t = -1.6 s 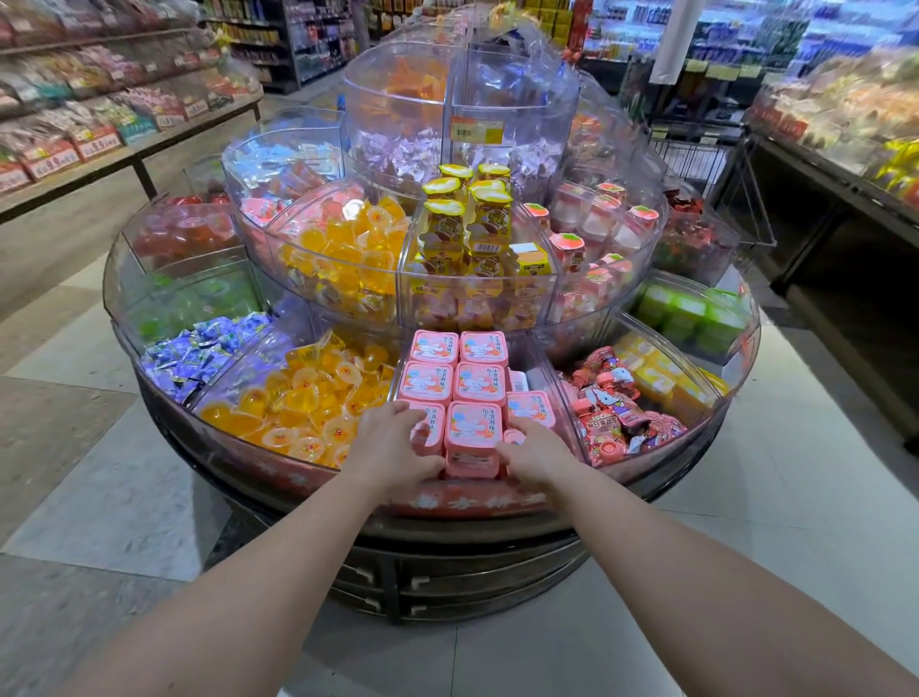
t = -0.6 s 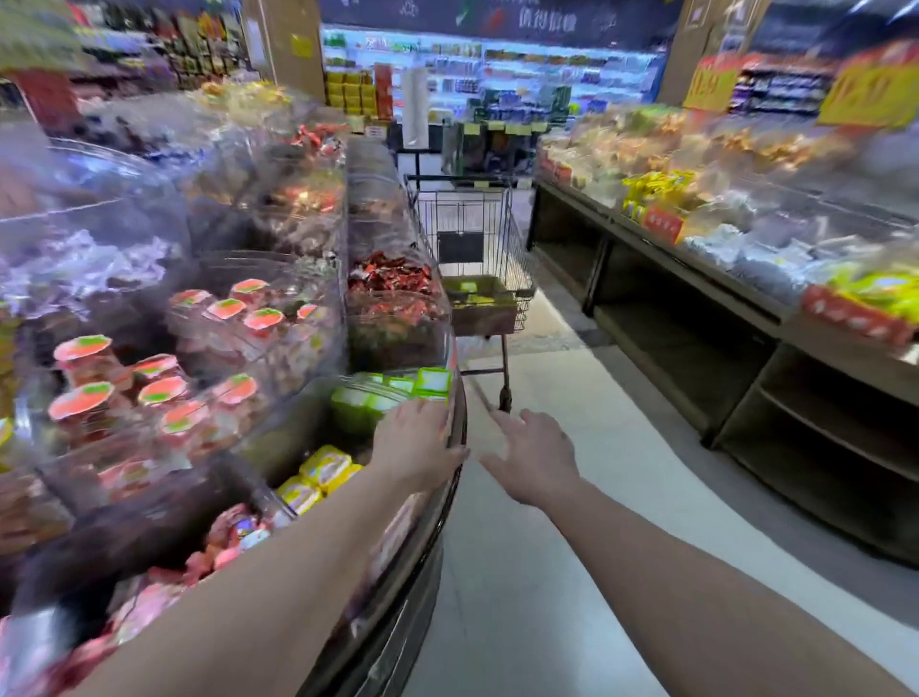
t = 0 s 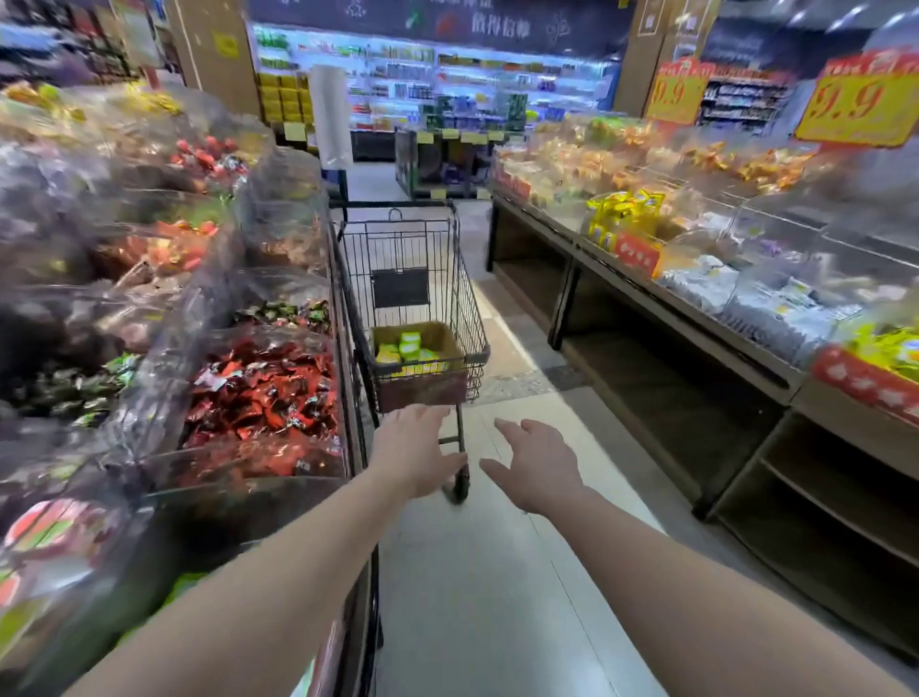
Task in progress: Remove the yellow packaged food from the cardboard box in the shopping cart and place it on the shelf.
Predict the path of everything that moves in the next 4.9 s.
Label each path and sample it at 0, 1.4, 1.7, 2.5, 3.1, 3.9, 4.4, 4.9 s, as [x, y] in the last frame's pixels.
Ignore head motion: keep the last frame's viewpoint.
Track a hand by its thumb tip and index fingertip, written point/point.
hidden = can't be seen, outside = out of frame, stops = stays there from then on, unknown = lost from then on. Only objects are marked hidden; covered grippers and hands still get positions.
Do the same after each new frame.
yellow square tub: hidden [431, 361] [431, 361] [433, 381] [409, 336] [406, 596] outside outside
yellow square tub: hidden [430, 357] [430, 357] [431, 367] [416, 323] [359, 533] outside outside
left hand: [467, 450]/[448, 406] [415, 315]/[394, 309] [423, 342]/[401, 342] [434, 375]/[426, 375] [416, 339]/[404, 343] [414, 597]/[396, 613] outside outside
right hand: [484, 455]/[498, 417] [436, 314]/[431, 304] [436, 334]/[427, 331] [435, 359]/[424, 362] [423, 321]/[409, 320] [380, 511]/[336, 527] outside outside

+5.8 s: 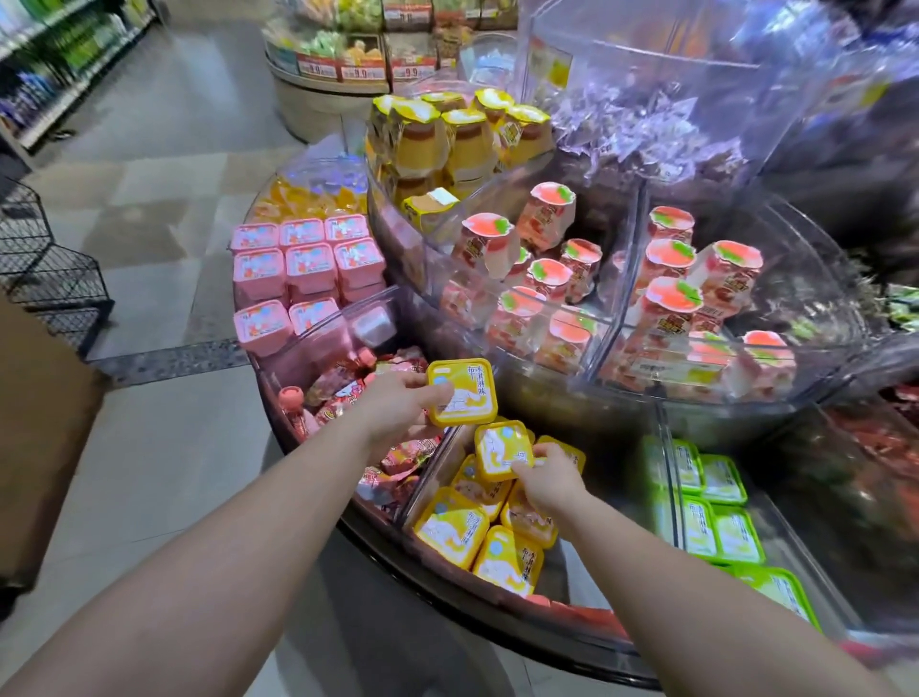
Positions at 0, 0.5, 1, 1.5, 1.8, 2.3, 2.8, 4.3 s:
yellow square tub: [462, 391] [471, 386] [523, 394] [506, 430] [516, 439] stops
yellow square tub: [503, 448] [481, 474] stops
left hand: [453, 391]/[452, 387] [464, 384]/[457, 379] [499, 366]/[479, 358] [471, 406]/[463, 370] [526, 398]/[513, 358] outside outside outside
right hand: [518, 462]/[532, 450] [512, 440]/[514, 432] [543, 393]/[527, 399] [527, 433]/[534, 433] [553, 428]/[564, 412] outside outside outside

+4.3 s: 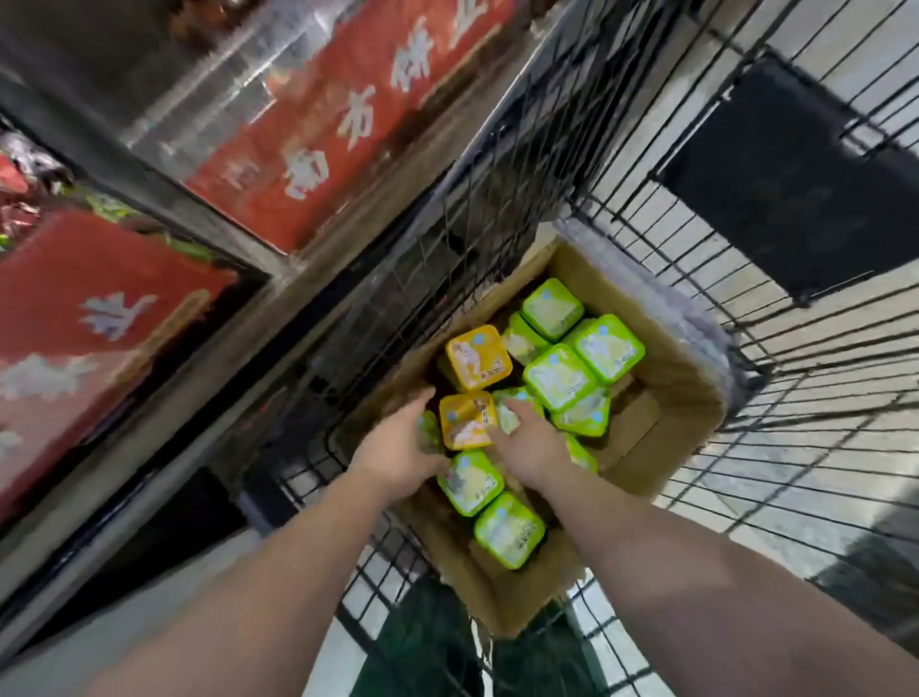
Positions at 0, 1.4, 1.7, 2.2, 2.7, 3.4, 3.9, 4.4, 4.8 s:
yellow square tub: [468, 420] [419, 442] [375, 529] outside hidden outside outside outside outside
yellow square tub: [478, 356] [517, 442] [477, 601] outside hidden outside outside outside outside
left hand: [447, 463]/[430, 386] [408, 506]/[397, 395] [353, 630]/[356, 478] outside unknown
right hand: [490, 425]/[507, 398] [533, 444]/[540, 396] [516, 580]/[522, 505] outside unknown

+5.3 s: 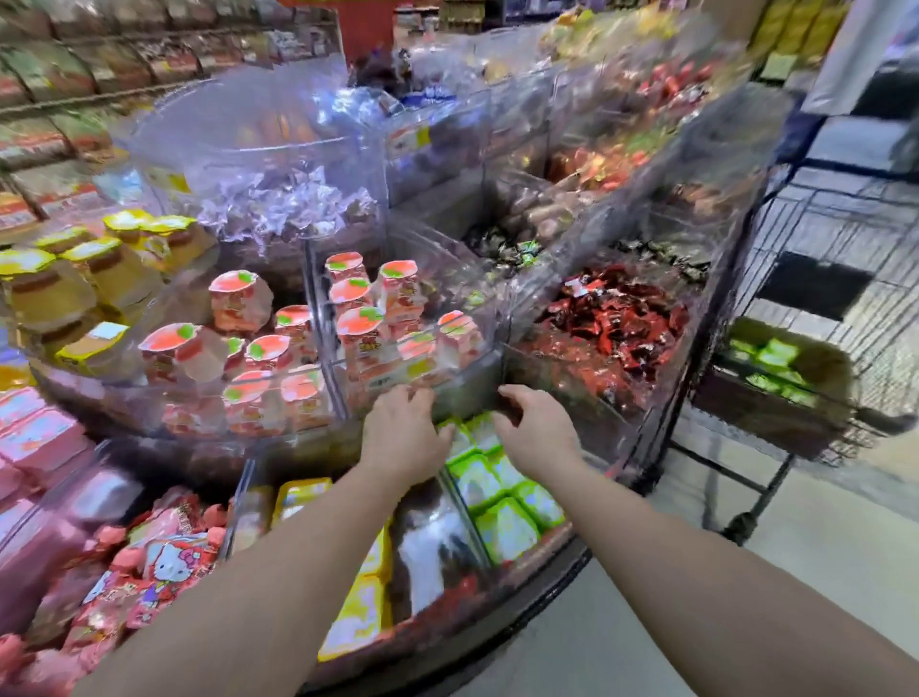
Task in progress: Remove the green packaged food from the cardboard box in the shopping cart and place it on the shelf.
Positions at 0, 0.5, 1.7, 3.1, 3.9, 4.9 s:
green square tub: hidden hidden [835, 307] [759, 354] [802, 313] [694, 654]
green square tub: [803, 331] [803, 331] [803, 331] [784, 346] [837, 308] [715, 556]
left hand: [453, 423]/[430, 393] [862, 375]/[824, 337] [821, 317]/[792, 295] [775, 363]/[745, 347] [825, 325]/[785, 304] [695, 662]/[569, 621]
right hand: [491, 417]/[499, 393] [875, 383]/[886, 355] [863, 326]/[860, 314] [782, 355]/[791, 361] [838, 319]/[831, 314] [672, 538]/[613, 496]

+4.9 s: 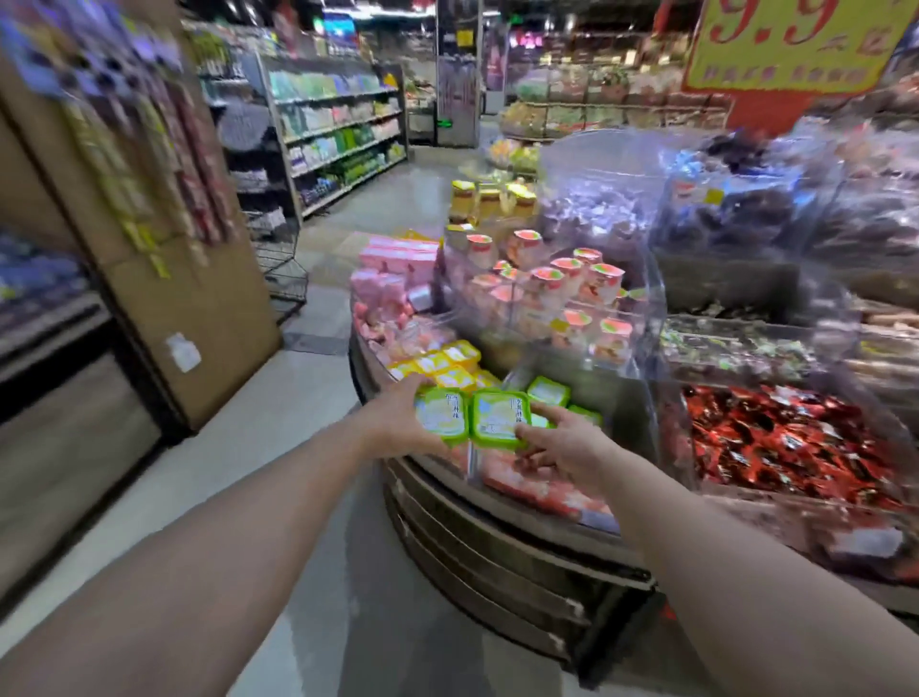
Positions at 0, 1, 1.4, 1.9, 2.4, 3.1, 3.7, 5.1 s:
green square tub: [441, 414] [413, 312] [480, 314] [482, 324] [548, 326] [579, 408] hidden hidden
green square tub: [500, 417] [466, 335] [548, 353] [548, 382] [552, 379] [558, 374] stops
left hand: [449, 450]/[433, 384] [417, 336]/[417, 305] [476, 341]/[491, 312] [481, 349]/[494, 318] [550, 356]/[562, 323] [531, 384]/[551, 358] [571, 377]/[583, 350] outside
right hand: [514, 431]/[522, 404] [470, 339]/[467, 332] [550, 363]/[544, 351] [555, 388]/[566, 388] [561, 340]/[559, 342] [592, 420]/[593, 421] [598, 382]/[615, 382] outside

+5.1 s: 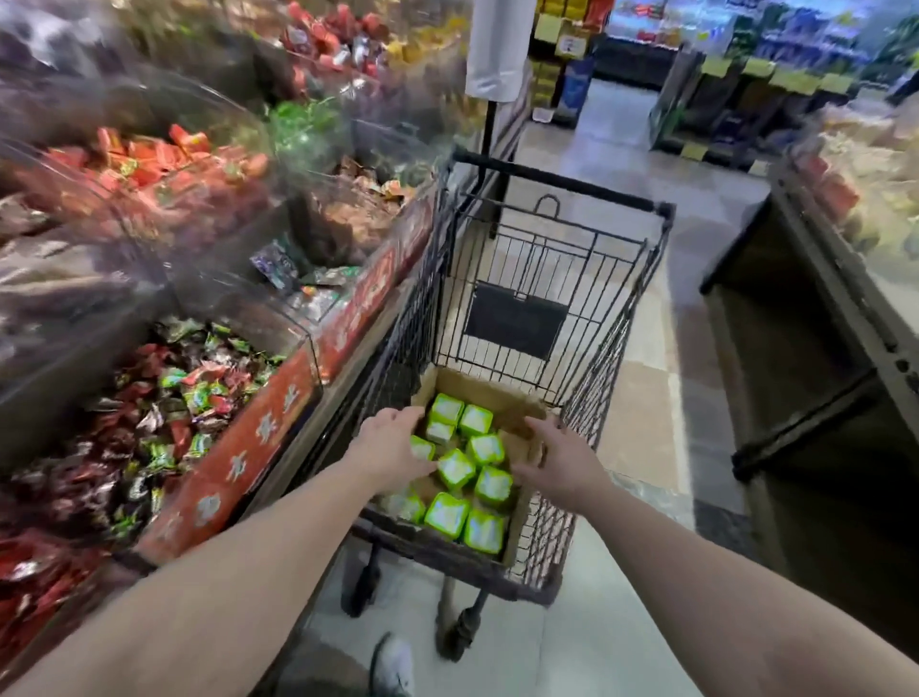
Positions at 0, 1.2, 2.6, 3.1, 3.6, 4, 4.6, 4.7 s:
green square tub: [447, 514] [446, 508] [419, 440] [340, 466] outside hidden hidden hidden
green square tub: [484, 530] [484, 530] [470, 439] [418, 435] outside hidden outside outside
left hand: [439, 461]/[419, 407] [439, 514]/[427, 467] [429, 465]/[403, 419] [370, 506]/[301, 437] unknown
right hand: [510, 467]/[526, 418] [460, 496]/[454, 497] [485, 434]/[485, 430] [430, 425]/[433, 420] outside unknown

